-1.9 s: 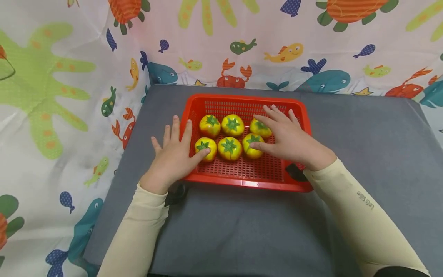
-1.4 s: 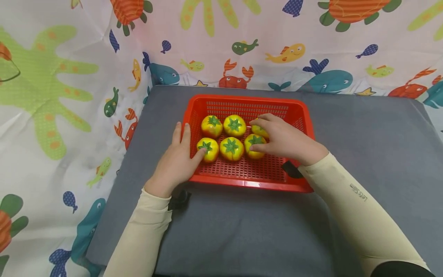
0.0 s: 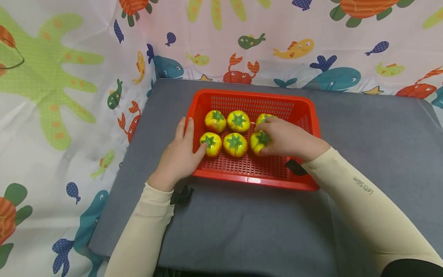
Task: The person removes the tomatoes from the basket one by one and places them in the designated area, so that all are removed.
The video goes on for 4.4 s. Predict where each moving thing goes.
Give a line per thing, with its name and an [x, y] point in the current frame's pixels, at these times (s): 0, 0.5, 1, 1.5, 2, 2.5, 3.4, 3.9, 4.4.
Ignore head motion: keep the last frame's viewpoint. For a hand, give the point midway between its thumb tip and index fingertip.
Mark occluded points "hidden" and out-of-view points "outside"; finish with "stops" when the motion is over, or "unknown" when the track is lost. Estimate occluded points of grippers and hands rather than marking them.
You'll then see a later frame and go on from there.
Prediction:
yellow tomato: [261, 142] [275, 136] [301, 122] [324, 118] [339, 121] [342, 130] [336, 133] stops
right hand: [258, 144] [271, 138] [295, 124] [315, 118] [331, 120] [333, 128] [328, 131] [327, 131] [329, 125]

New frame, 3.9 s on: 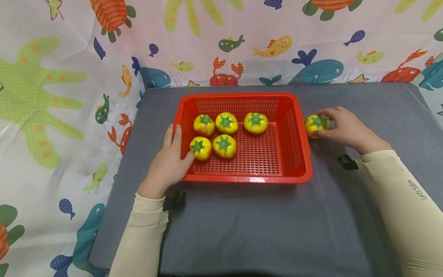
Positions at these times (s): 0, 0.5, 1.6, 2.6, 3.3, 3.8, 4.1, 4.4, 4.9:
right hand: [314, 125] [315, 119] [283, 98] [253, 110] [252, 120] [253, 123] stops

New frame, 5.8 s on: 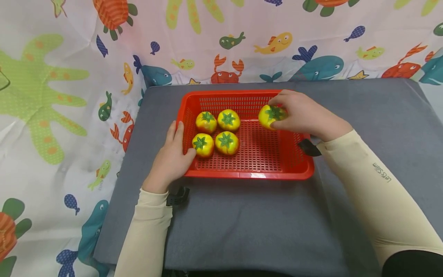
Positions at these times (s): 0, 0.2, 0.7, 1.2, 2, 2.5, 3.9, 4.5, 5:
yellow tomato: [272, 117] [275, 116] [292, 113] [319, 112] [329, 136] [324, 144] stops
right hand: [270, 118] [274, 118] [291, 113] [318, 112] [327, 136] [320, 144] [318, 135] [310, 119] [291, 112]

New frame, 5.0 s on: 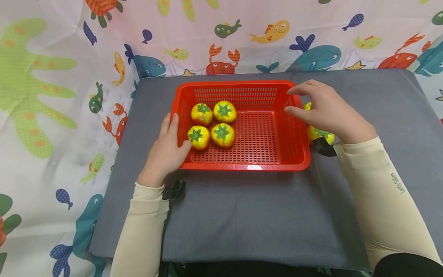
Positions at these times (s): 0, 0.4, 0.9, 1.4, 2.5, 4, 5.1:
yellow tomato: [223, 135] [223, 135] [223, 135] [223, 135] [221, 136] [234, 133] [258, 127]
right hand: [288, 104] [271, 106] [249, 109] [230, 111] [222, 136] [236, 132] [260, 128]

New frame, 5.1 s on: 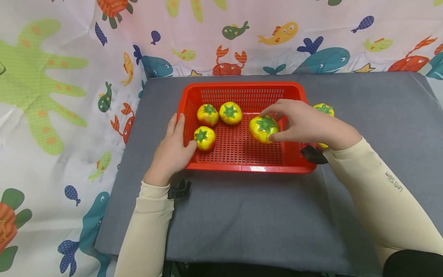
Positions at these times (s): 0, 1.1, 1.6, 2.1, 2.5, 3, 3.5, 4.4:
yellow tomato: [264, 129] [307, 133] [326, 136] [339, 145] [338, 154] [335, 162] stops
right hand: [266, 129] [311, 136] [331, 138] [344, 148] [341, 157] [339, 165] [337, 165] [333, 146]

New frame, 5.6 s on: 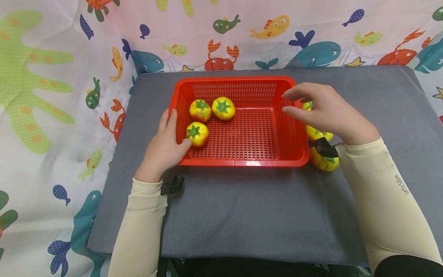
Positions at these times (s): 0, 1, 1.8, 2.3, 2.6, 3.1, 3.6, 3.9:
right hand: [284, 106] [250, 106] [232, 104] [225, 105] stops

